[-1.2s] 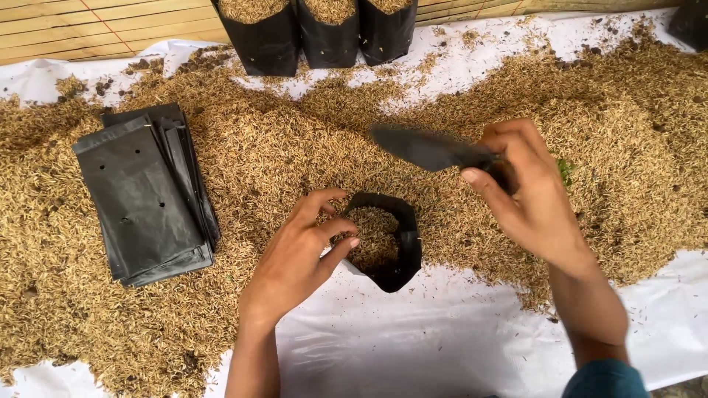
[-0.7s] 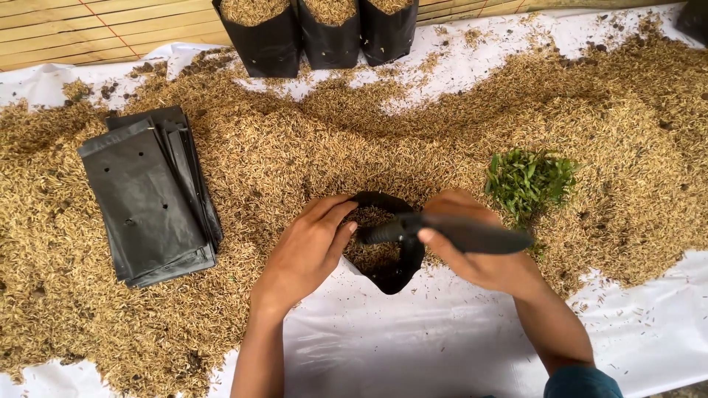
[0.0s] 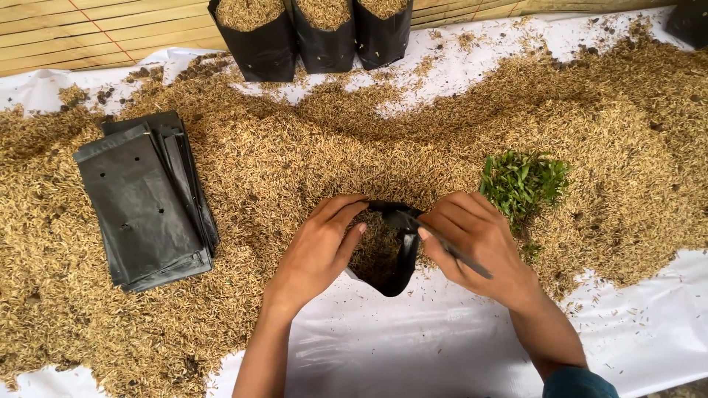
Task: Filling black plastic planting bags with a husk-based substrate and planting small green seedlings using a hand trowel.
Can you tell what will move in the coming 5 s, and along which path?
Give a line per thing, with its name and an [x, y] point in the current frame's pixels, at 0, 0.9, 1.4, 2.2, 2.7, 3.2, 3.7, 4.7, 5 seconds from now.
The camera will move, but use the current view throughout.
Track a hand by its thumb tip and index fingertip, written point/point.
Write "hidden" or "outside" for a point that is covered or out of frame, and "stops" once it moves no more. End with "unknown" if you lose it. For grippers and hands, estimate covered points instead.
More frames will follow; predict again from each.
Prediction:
black hand trowel: [436, 238] [444, 254] [437, 235] [442, 196] [428, 219] [449, 242] [450, 213] [435, 295] [433, 297]
left hand: [359, 227]/[365, 208] [355, 299]/[368, 270] [349, 292]/[360, 274] [393, 290]/[334, 211] [388, 284]/[339, 211] [392, 289]/[337, 210] [384, 292]/[340, 217] [388, 286]/[340, 211] [386, 284]/[337, 211]
right hand: [422, 233]/[426, 236] [429, 254]/[441, 266] [430, 234]/[440, 249] [431, 203]/[430, 209] [417, 228]/[412, 225] [433, 253]/[437, 256] [435, 223]/[438, 221] [416, 287]/[409, 276] [424, 292]/[416, 284]

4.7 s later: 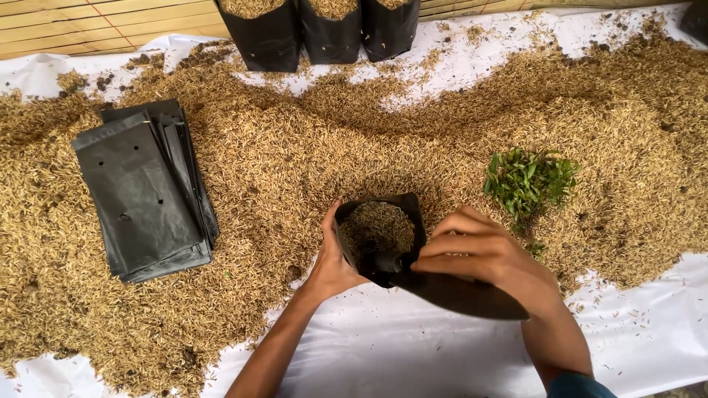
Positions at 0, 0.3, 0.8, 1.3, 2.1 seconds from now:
black hand trowel: [440, 289] [438, 290] [451, 260] [429, 237] [447, 273]
left hand: [391, 279]/[344, 202] [389, 277]/[342, 202] [393, 271]/[345, 195] [314, 228]/[359, 188] [336, 174]/[346, 176]
right hand: [421, 280]/[414, 269] [429, 285]/[421, 276] [443, 253]/[437, 246] [423, 238]/[414, 230] [432, 265]/[423, 265]

